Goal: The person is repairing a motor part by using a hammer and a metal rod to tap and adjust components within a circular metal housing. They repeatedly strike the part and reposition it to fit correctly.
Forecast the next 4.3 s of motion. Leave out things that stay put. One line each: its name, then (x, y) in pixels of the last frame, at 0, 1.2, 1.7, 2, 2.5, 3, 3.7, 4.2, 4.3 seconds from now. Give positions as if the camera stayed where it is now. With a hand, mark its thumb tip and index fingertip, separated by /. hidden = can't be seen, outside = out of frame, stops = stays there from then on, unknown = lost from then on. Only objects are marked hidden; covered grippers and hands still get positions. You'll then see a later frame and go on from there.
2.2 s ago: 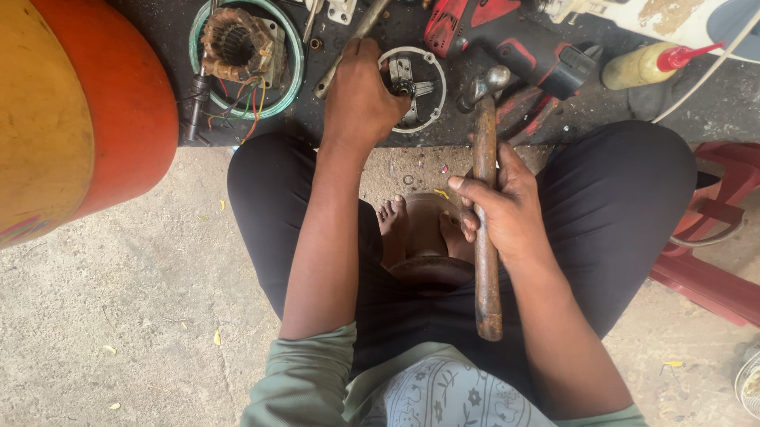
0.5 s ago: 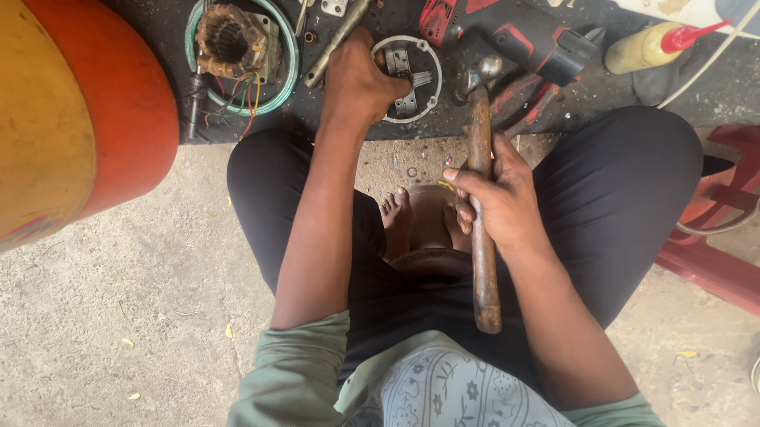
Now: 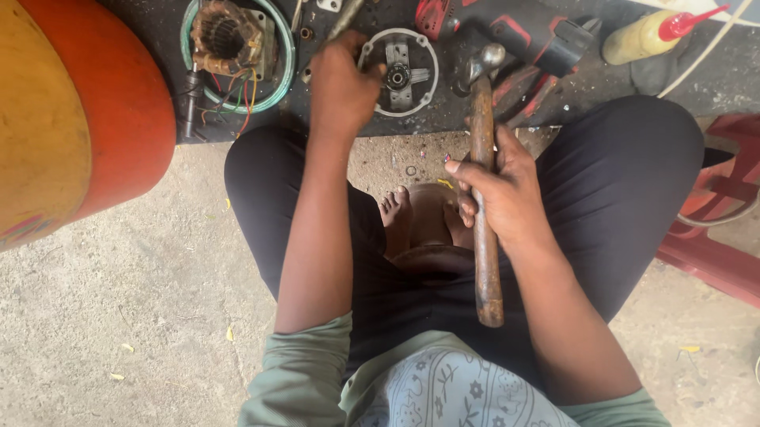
wooden-handled ball-peen hammer: (484, 186) (484, 187) (485, 187) (484, 186) (484, 186) (481, 174) (459, 150) stops
circular metal motor housing: (398, 74) (405, 75) (398, 64) (391, 56) (377, 29) stops
small metal retainer ring: (398, 78) (404, 78) (398, 69) (389, 60) (402, 72) (415, 82) (422, 76) stops
left hand: (382, 67)/(370, 46) (400, 89)/(393, 56) (404, 89)/(396, 56) (395, 74)/(385, 50) (371, 19)/(353, 20) (420, 95)/(402, 84) (425, 88)/(413, 69) stops
right hand: (450, 168)/(464, 122) (451, 171)/(464, 123) (451, 171)/(465, 120) (450, 169)/(464, 121) (450, 169)/(465, 120) (450, 159)/(462, 121) (435, 142)/(448, 106) stops

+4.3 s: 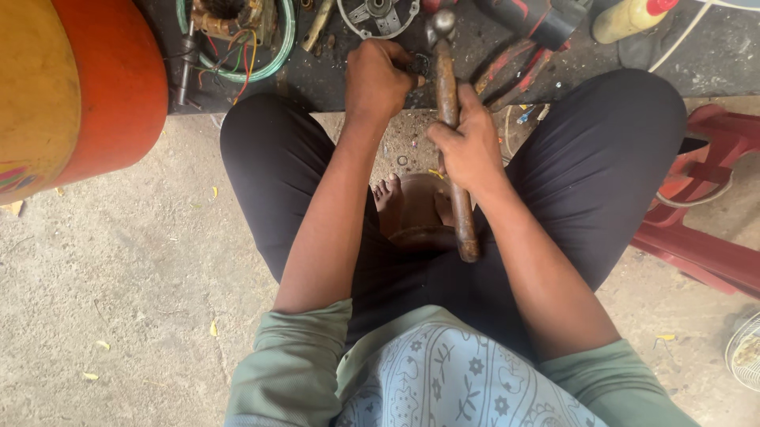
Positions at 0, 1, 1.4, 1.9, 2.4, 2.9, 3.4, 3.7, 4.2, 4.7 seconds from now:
wooden-handled ball-peen hammer: (451, 136) (455, 141) (454, 144) (453, 143) (457, 142) (451, 141) (451, 142) (469, 135) (451, 148) (449, 148)

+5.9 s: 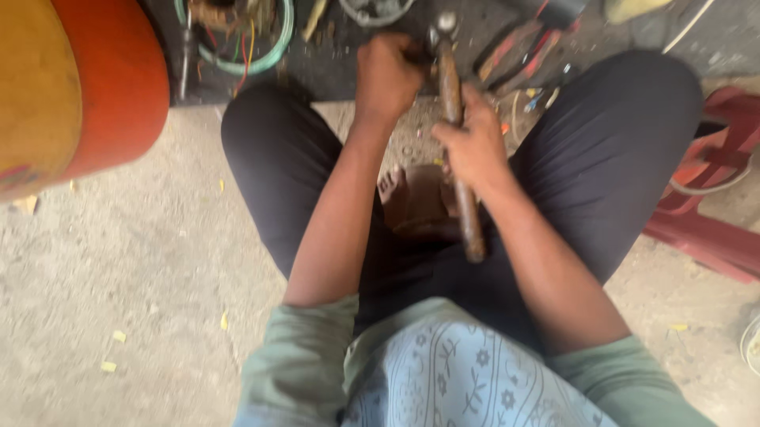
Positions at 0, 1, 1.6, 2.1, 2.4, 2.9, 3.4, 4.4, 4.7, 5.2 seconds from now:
wooden-handled ball-peen hammer: (457, 136) (461, 139) (477, 135) (460, 142) (461, 140) (456, 135) (463, 130) outside outside outside
small metal retainer ring: hidden (425, 56) (429, 55) (428, 59) (431, 53) (430, 49) (429, 45) (390, 15) (372, 6) (396, 18)
left hand: (431, 70)/(418, 54) (426, 74)/(421, 55) (423, 59)/(422, 27) (424, 67)/(423, 52) (428, 64)/(423, 51) (433, 61)/(421, 58) (437, 56)/(415, 47) (376, 17)/(385, 23) (364, 6)/(372, 14) (385, 21)/(385, 22)
right hand: (437, 128)/(448, 89) (438, 130)/(453, 88) (450, 123)/(462, 85) (439, 129)/(451, 89) (440, 129)/(453, 88) (438, 123)/(450, 89) (438, 120)/(456, 76) (423, 32)/outside (420, 40)/outside (401, 46)/outside

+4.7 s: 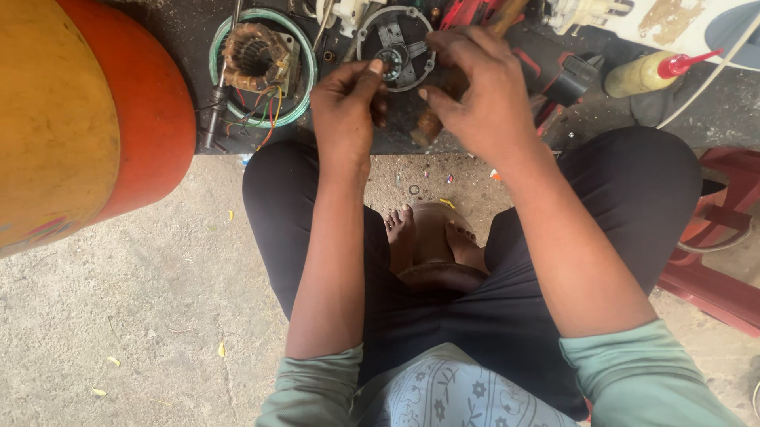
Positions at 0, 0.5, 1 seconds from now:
small metal retainer ring: (387, 64) (409, 76) (412, 78)
left hand: (380, 64)/(387, 70) (399, 78)/(399, 78) (413, 85)/(408, 63)
right hand: (431, 96)/(435, 44) (413, 101)/(419, 56) (415, 97)/(424, 58)

